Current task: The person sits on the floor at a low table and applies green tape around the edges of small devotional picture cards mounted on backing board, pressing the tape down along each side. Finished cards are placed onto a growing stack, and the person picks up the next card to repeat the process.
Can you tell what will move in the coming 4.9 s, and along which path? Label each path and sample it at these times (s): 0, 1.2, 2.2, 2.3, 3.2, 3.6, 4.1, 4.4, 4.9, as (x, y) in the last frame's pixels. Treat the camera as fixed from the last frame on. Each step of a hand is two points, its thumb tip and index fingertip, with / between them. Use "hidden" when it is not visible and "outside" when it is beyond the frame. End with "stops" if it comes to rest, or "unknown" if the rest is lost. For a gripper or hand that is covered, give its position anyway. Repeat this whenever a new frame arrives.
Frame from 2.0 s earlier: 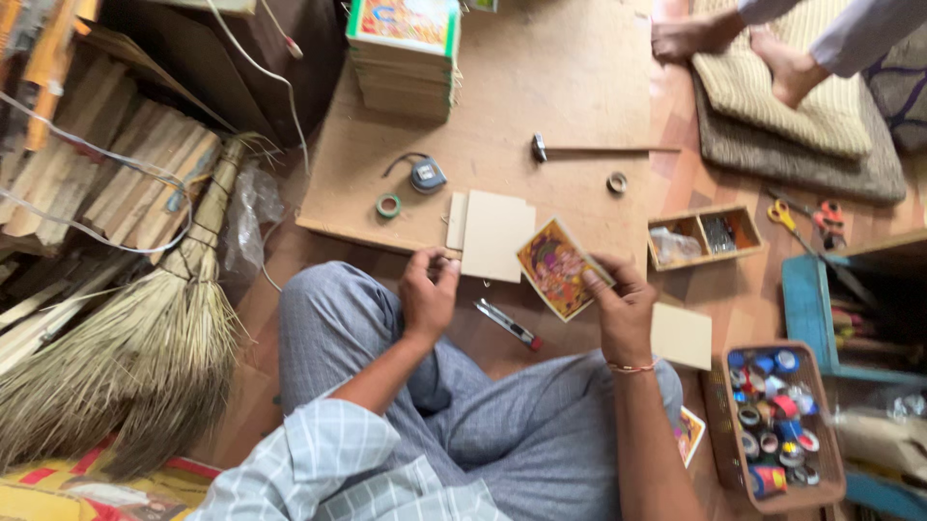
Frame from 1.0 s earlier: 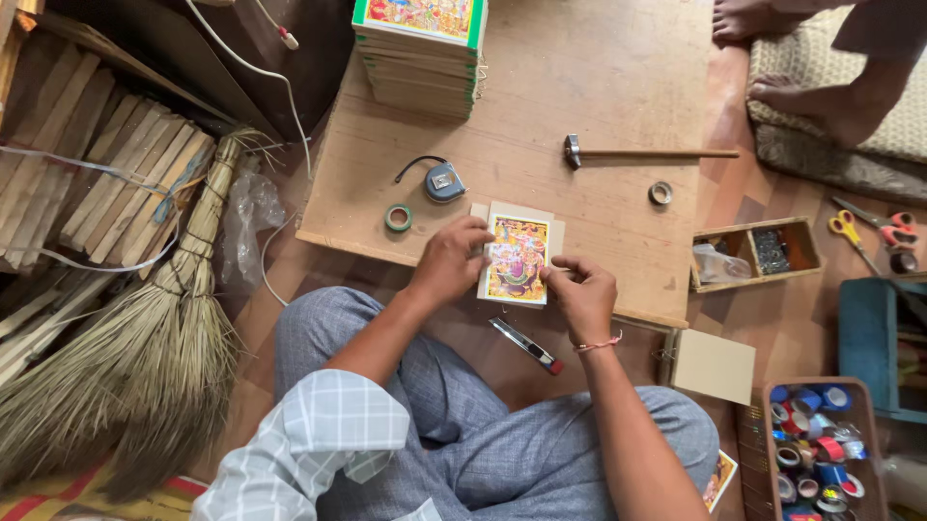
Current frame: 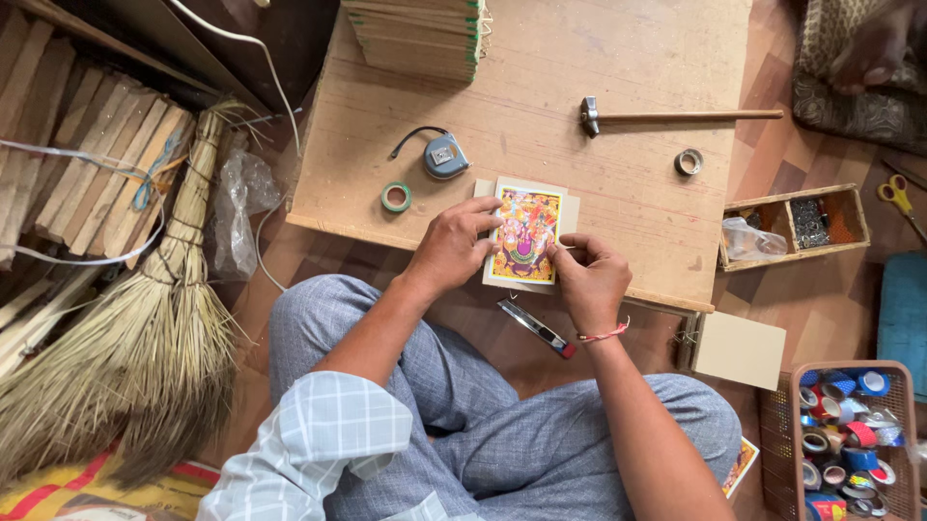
grey-blue tape measure: (445, 156) (445, 156) (445, 156) (445, 156) (538, 224) stops
green tape roll: (395, 197) (395, 197) (395, 197) (395, 197) (395, 197) (395, 197) (395, 197) (397, 198) (494, 278)
left hand: (497, 246)/(503, 222) (499, 247)/(503, 221) (509, 265)/(515, 240) (507, 261)/(514, 240) (501, 258)/(507, 220) (479, 272)/(475, 267) (457, 279)/(454, 259) (386, 224)/(393, 207) (482, 335)/(493, 326)
right hand: (555, 246)/(563, 239) (554, 245)/(561, 240) (547, 249)/(552, 230) (549, 233)/(557, 213) (512, 246)/(550, 193) (558, 294)/(574, 268) (581, 302)/(597, 278) (571, 337)/(587, 311) (538, 395)/(550, 351)

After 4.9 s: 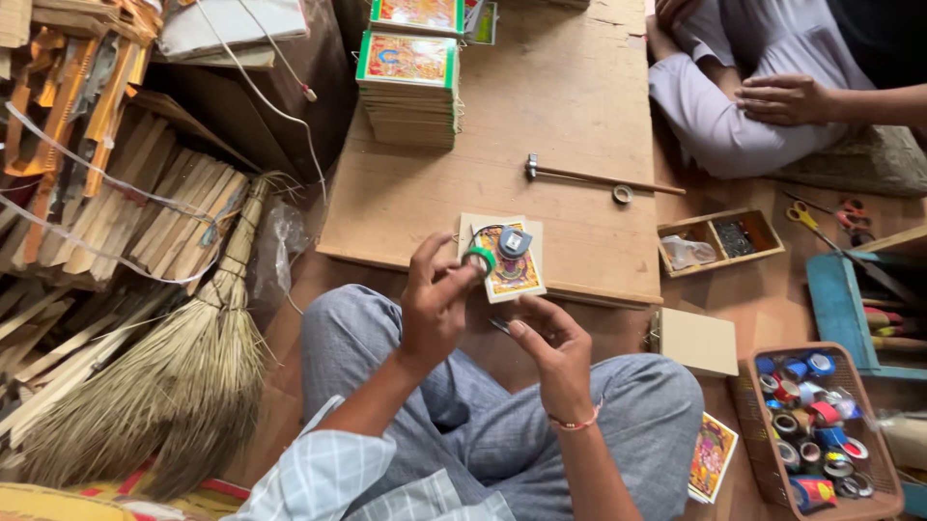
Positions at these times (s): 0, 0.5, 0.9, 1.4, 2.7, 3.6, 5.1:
green tape roll: (478, 262) (520, 315) (524, 317) (506, 355) hidden hidden hidden
left hand: (470, 280)/(476, 264) (506, 336)/(526, 322) (499, 347)/(521, 329) (511, 384)/(502, 364) (489, 291)/(483, 294) (487, 292)/(483, 294) (491, 285)/(493, 284)
right hand: (516, 327)/(522, 299) (529, 343)/(528, 311) (533, 344)/(539, 316) (526, 354)/(525, 354) (542, 286)/(546, 286) (539, 286)/(552, 279) (521, 326)/(527, 321)

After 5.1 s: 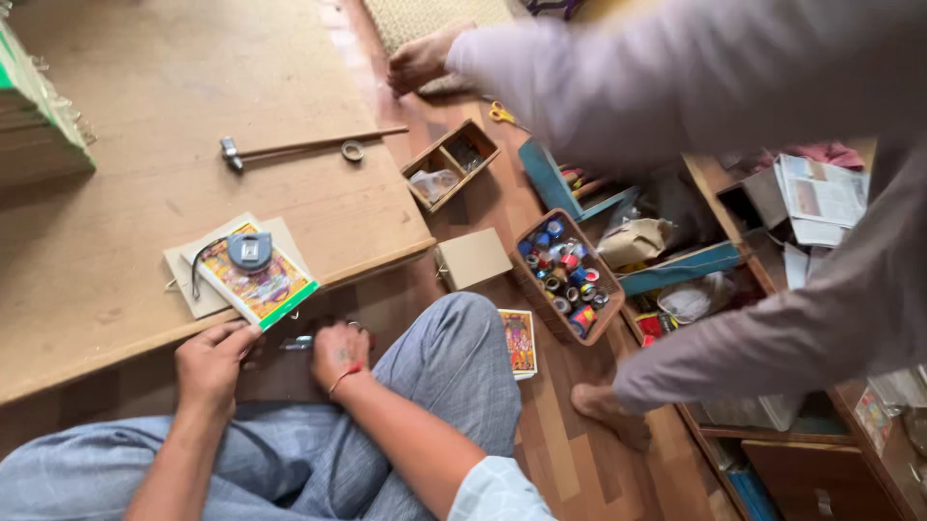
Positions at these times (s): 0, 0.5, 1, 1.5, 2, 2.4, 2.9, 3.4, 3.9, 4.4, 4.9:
devotional picture card: (255, 274) (255, 274) (255, 274) (255, 274) (255, 274) (248, 272) (238, 275) (286, 291) (271, 271) (255, 278) (256, 274)
beige backing board: (255, 274) (255, 274) (255, 274) (255, 274) (255, 274) (248, 272) (239, 275) (286, 291) (270, 271) (257, 279) (259, 273)
grey-blue tape measure: (249, 250) (249, 250) (249, 250) (249, 250) (249, 250) (249, 250) (249, 246) (334, 215) stops
green tape roll: hidden hidden hidden hidden hidden hidden hidden (231, 354) (239, 360) (251, 362) (259, 353)
utility knife with red end: (307, 342) (329, 369) (319, 352) (287, 360) (326, 395) stops
left hand: (257, 323)/(259, 319) (257, 318)/(244, 321) (247, 325)/(242, 298) (241, 330)/(234, 298) (233, 338)/(237, 301) (230, 330)/(236, 300) (268, 314)/(267, 328) (238, 337)/(253, 320) (215, 323)/(242, 310) (257, 323)/(262, 337) (244, 336)/(246, 317)
right hand: (317, 347)/(321, 337) (323, 341)/(330, 327) (309, 379)/(303, 331) (286, 389)/(264, 347) (285, 345)/(286, 327) (245, 331)/(271, 292) (225, 268)/(236, 224) (296, 240)/(317, 219) (311, 280)/(310, 266) (281, 302)/(281, 305) (306, 310)/(299, 317)

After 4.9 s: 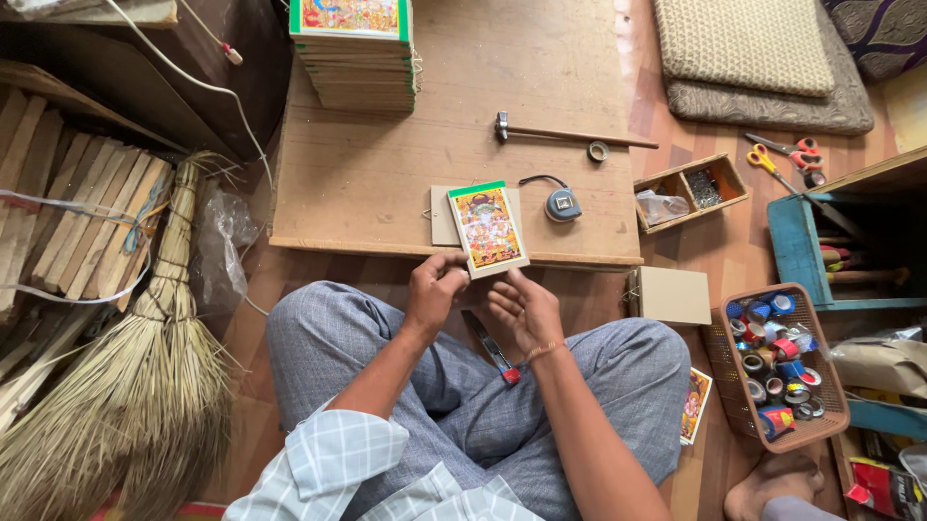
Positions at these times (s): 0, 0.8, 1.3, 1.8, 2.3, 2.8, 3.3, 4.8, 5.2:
utility knife with red end: (492, 349) (492, 349) (492, 349) (492, 349) (492, 349) (492, 349) (492, 349) (511, 329) (488, 307)
left hand: (466, 270)/(471, 257) (494, 290)/(476, 267) (478, 272)/(453, 284) (473, 270)/(462, 268) (475, 273)/(465, 272) (473, 272)/(466, 271) (475, 273)/(467, 278) (466, 269)/(474, 240) (463, 269)/(474, 241)
right hand: (512, 272)/(503, 275) (501, 280)/(502, 280) (527, 258)/(530, 260) (529, 256)/(530, 257) (527, 254)/(542, 245) (524, 254)/(534, 244) (524, 252)/(530, 246) (502, 332)/(514, 302) (488, 326)/(484, 291)

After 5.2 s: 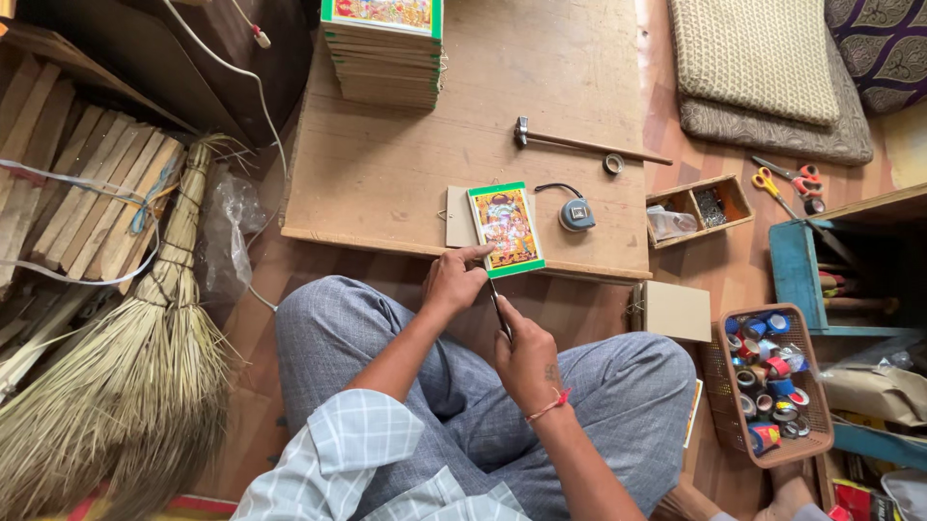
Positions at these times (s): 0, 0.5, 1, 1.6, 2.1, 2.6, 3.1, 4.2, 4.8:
devotional picture card: (505, 229) (505, 229) (504, 227) (501, 227) (417, 53) (391, 1) stops
beige backing board: (505, 229) (505, 229) (504, 227) (501, 227) (417, 53) (391, 1) stops
green tape roll: hidden hidden hidden hidden (419, 119) (444, 211) (462, 275) hidden (470, 293)
utility knife with red end: (501, 313) (482, 328) (495, 360) stops
beige backing board: (678, 311) (678, 311) (678, 311) (678, 311) (678, 311) (678, 311) (678, 311) (679, 261) (496, 225)
left hand: (478, 273)/(490, 245) (475, 273)/(490, 245) (475, 269)/(488, 245) (482, 241)/(487, 246) (420, 69)/(421, 91) (482, 238)/(455, 218) (473, 255)/(465, 234) (515, 277)/(509, 266) (480, 261)/(480, 268)
right hand: (502, 333)/(500, 297) (488, 347)/(482, 322) (484, 273)/(511, 251) (485, 278)/(516, 250) (546, 276)/(560, 260) (541, 275)/(558, 256) (508, 287)/(532, 248) (651, 256)/(706, 234) (578, 272)/(604, 256)

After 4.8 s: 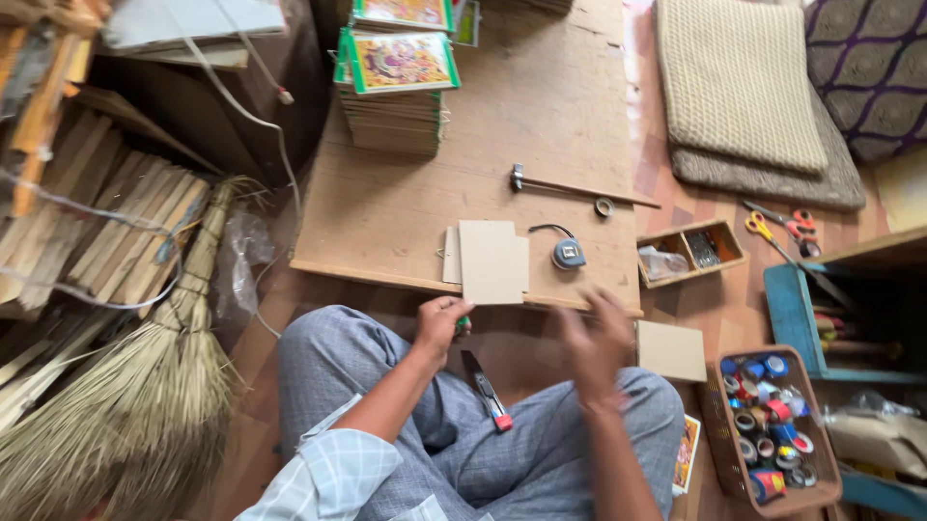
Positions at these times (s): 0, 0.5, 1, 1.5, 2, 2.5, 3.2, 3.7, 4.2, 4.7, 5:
devotional picture card: (687, 453) (687, 445) (755, 456) (533, 344) (499, 261) (512, 290) (487, 257) stops
left hand: (472, 295)/(472, 302) (449, 288)/(448, 300) (447, 291)/(447, 300) (522, 355)/(517, 350) (474, 271)/(473, 278) (493, 290)/(492, 266) (455, 262)/(451, 246) (460, 268)/(463, 250) stops
right hand: (561, 307)/(587, 292) (667, 452)/(710, 464) (765, 472)/(761, 482) (570, 349)/(550, 333) (522, 268)/(521, 266) (530, 286)/(515, 274) (512, 262)/(513, 261) stops

